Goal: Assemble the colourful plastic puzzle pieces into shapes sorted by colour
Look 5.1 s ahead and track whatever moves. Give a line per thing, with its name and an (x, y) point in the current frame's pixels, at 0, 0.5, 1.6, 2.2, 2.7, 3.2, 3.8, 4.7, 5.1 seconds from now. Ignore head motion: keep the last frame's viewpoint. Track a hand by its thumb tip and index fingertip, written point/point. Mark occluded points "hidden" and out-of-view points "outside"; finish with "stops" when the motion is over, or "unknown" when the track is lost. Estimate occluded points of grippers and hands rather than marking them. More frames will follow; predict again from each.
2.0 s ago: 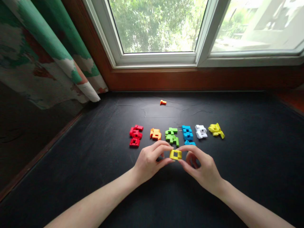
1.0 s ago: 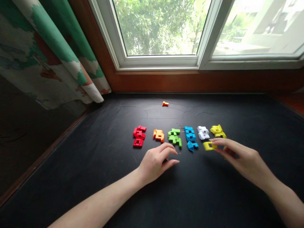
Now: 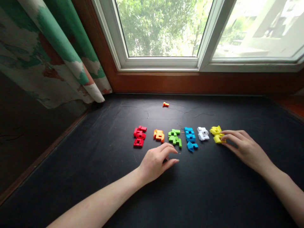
small orange puzzle piece: (166, 104) (166, 104) (180, 110) (172, 153) (175, 158) (176, 156) stops
left hand: (177, 159)/(176, 155) (176, 149)/(178, 145) (178, 113)/(178, 108) (175, 161)/(172, 149) (176, 170)/(169, 157) (171, 161)/(171, 155) (170, 159)/(171, 155) (171, 161)/(172, 153) (172, 161)/(173, 152)
right hand: (223, 143)/(220, 141) (228, 143)/(224, 139) (223, 141)/(219, 140) (176, 154)/(177, 153) (178, 160)/(178, 161) (178, 160)/(179, 161) (178, 159)/(179, 160) (178, 157)/(180, 160) (179, 157)/(179, 160)

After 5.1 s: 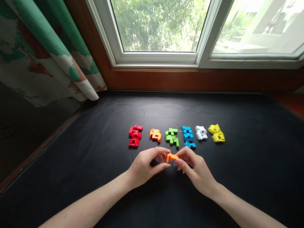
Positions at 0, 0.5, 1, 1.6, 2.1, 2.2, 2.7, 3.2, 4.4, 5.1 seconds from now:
left hand: (168, 163)/(169, 153) (168, 164)/(170, 157) (168, 161)/(167, 156) (168, 160)/(165, 157) (170, 164)/(166, 154) (170, 166)/(166, 154) (172, 170)/(165, 161) (171, 167)/(167, 166) (170, 164)/(166, 165) (168, 161)/(167, 158)
right hand: (175, 159)/(176, 162) (176, 158)/(176, 164) (175, 163)/(174, 162) (176, 163)/(175, 162) (177, 162)/(175, 160) (177, 161)/(175, 159) (177, 161)/(173, 159) (177, 161)/(173, 156) (175, 165)/(172, 156) (176, 162)/(174, 161)

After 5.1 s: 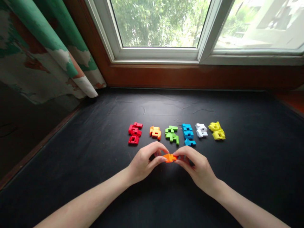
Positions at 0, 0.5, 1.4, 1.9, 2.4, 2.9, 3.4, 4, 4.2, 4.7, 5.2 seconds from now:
small orange puzzle piece: (170, 158) (169, 160) (152, 141) (152, 140) (153, 139) (154, 139) hidden hidden hidden hidden hidden
left hand: (168, 158)/(167, 155) (167, 163)/(168, 158) (152, 145)/(149, 140) (150, 145)/(149, 139) (151, 142)/(151, 137) (152, 140)/(151, 135) (158, 148)/(158, 141) (168, 172)/(174, 159) (167, 170)/(174, 159) (166, 166)/(175, 158) (166, 165)/(175, 158)
right hand: (176, 160)/(174, 158) (175, 160)/(173, 161) (177, 159)/(172, 154) (177, 160)/(171, 154) (176, 160)/(171, 155) (176, 161)/(171, 155) (175, 161)/(170, 162) (203, 161)/(196, 160) (212, 162)/(206, 161) (215, 159)/(210, 158) (216, 141)/(222, 119)

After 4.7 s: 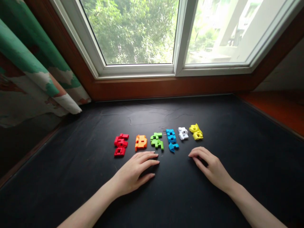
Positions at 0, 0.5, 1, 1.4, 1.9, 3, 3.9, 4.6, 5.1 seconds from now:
yellow puzzle piece cluster: (195, 130) (195, 130) (196, 132) (199, 129) (208, 118) (210, 112) stops
white puzzle piece cluster: (183, 133) (183, 133) (183, 133) (183, 133) (183, 133) (183, 135) (193, 113) stops
right hand: (195, 158)/(191, 158) (196, 141)/(198, 122) (192, 138)/(189, 126) (196, 134)/(193, 126) (205, 120)/(204, 117) (181, 141)/(176, 131) (190, 115)/(189, 111) (173, 153)/(166, 131) (173, 154)/(165, 139)

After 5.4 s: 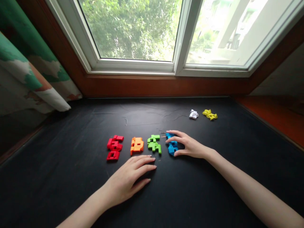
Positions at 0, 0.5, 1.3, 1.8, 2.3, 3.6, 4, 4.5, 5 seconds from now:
blue puzzle piece cluster: (172, 144) (198, 138) (218, 129) stops
green puzzle piece cluster: (154, 144) (154, 144) (154, 144) (154, 144) (165, 145) (198, 130) stops
orange puzzle piece cluster: (137, 144) (137, 144) (137, 144) (137, 144) (137, 144) (137, 144) (143, 150) (205, 156) (232, 146)
left hand: (147, 177)/(157, 169) (148, 176)/(158, 169) (148, 175)/(157, 168) (147, 173)/(155, 171) (146, 173)/(154, 172) (133, 166)/(139, 165) (132, 165)/(136, 166) (134, 166)/(139, 167) (133, 163)/(140, 162)
right hand: (173, 156)/(167, 144) (197, 146)/(192, 136) (218, 136)/(215, 125) (158, 155)/(152, 139) (163, 149)/(159, 142) (146, 156)/(140, 142) (141, 155)/(136, 147) (204, 159)/(199, 148) (229, 147)/(227, 139)

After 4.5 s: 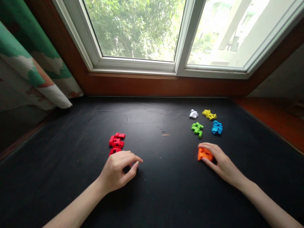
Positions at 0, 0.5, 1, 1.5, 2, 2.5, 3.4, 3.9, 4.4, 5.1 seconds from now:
orange puzzle piece cluster: (205, 154) (231, 144) stops
red puzzle piece cluster: (117, 142) (117, 142) (116, 143) (137, 155) (196, 161) (208, 152) (205, 149) (209, 150) stops
left hand: (136, 161)/(141, 163) (135, 159)/(142, 158) (123, 147)/(124, 129) (141, 158)/(144, 146) (204, 171)/(201, 155) (218, 157)/(211, 143) (160, 166)/(166, 164) (154, 162)/(161, 160) (153, 164)/(158, 151) (152, 165)/(157, 152)
right hand: (203, 157)/(199, 146) (227, 146)/(226, 138) (229, 146)/(228, 136) (230, 145)/(228, 136) (232, 150)/(230, 140) (225, 150)/(223, 142) (202, 152)/(199, 143) (215, 148)/(212, 143) (173, 156)/(166, 149) (173, 157)/(166, 147)

